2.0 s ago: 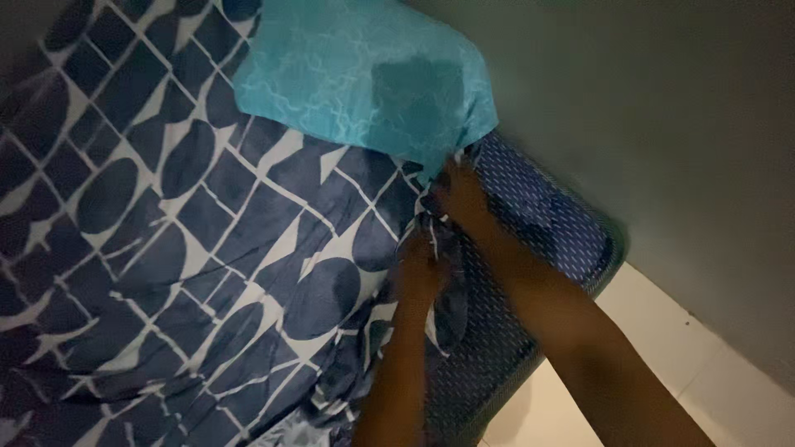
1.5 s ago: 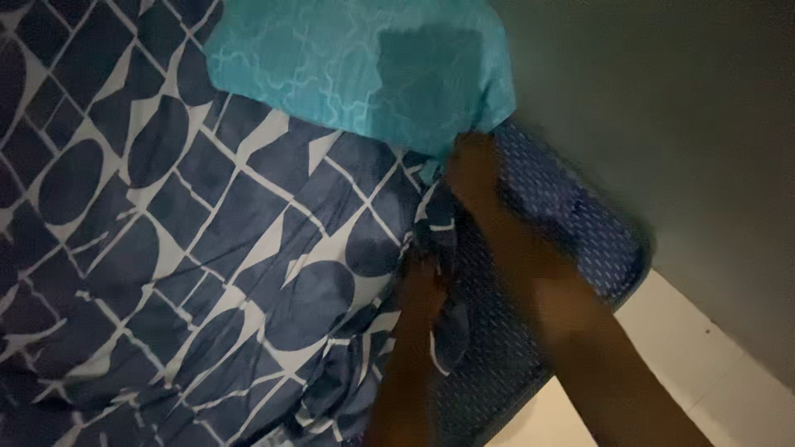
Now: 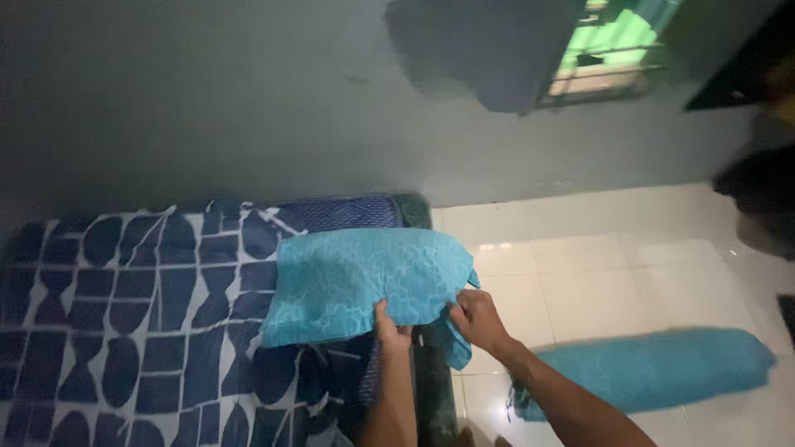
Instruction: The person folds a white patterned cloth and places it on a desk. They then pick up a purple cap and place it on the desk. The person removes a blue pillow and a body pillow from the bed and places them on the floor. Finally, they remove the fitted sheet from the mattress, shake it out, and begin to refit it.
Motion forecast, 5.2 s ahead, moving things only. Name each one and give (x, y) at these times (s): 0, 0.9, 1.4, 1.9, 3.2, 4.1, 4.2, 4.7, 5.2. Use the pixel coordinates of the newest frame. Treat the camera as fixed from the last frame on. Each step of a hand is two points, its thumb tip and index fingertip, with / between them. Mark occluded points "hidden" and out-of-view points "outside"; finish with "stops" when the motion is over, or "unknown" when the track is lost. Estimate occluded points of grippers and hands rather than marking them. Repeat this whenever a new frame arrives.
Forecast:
turquoise patterned pillow: (370, 283) (631, 327) (623, 352) (623, 352) hidden hidden hidden hidden hidden
navy and white patterned fitted sheet: (143, 329) (143, 329) (143, 329) (143, 329) outside outside outside outside outside
left hand: (380, 298)/(389, 294) (639, 349)/(623, 345) (532, 380)/(518, 370) outside outside outside outside outside unknown
right hand: (451, 307)/(465, 314) (790, 430)/outside (651, 397)/(654, 398) outside/(474, 429) outside outside outside outside outside

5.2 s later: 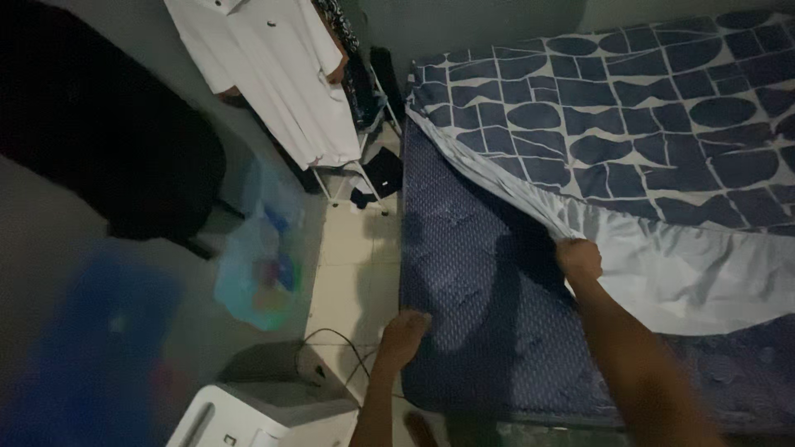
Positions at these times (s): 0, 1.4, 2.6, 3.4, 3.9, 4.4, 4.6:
navy and white patterned fitted sheet: (621, 161) (553, 103) (556, 78) (522, 55) (512, 60) (520, 11) (547, 3)
left hand: (424, 315)/(422, 321) (394, 167)/(395, 178) (423, 114)/(417, 124) (420, 71)/(417, 72) (417, 78)/(412, 82) (456, 14)/(458, 21) outside/(494, 5)
right hand: (561, 241)/(569, 247) (545, 224)/(547, 239) (484, 118)/(497, 117) (465, 59)/(476, 55) (454, 51)/(464, 45) (473, 40)/(479, 51) (504, 35)/(509, 46)

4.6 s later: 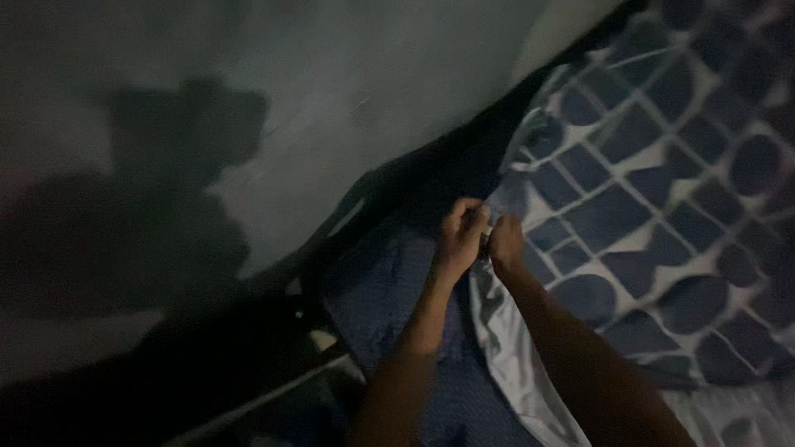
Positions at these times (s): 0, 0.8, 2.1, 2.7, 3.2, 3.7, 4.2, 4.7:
navy and white patterned fitted sheet: (646, 217) outside outside outside outside outside outside outside
left hand: (488, 211)/(487, 208) outside outside outside outside outside outside outside
right hand: (495, 214)/(496, 213) outside outside outside outside outside outside outside

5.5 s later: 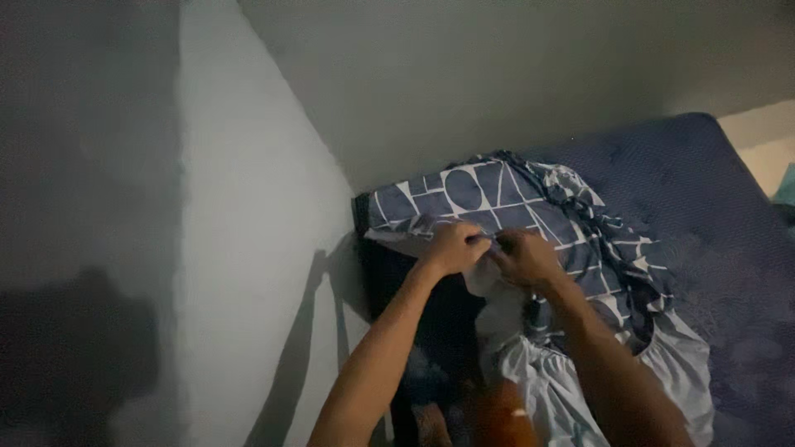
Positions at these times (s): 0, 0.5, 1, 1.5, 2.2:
navy and white patterned fitted sheet: (553, 267) (545, 219) (489, 199) (480, 194) (464, 181)
left hand: (485, 243)/(472, 240) (460, 219)/(459, 212) (388, 246)/(386, 238) (355, 180)/(359, 187) (373, 176)/(377, 174)
right hand: (491, 251)/(499, 235) (498, 195)/(489, 184) (526, 160)/(521, 158) (483, 193)/(476, 196) (393, 180)/(393, 176)

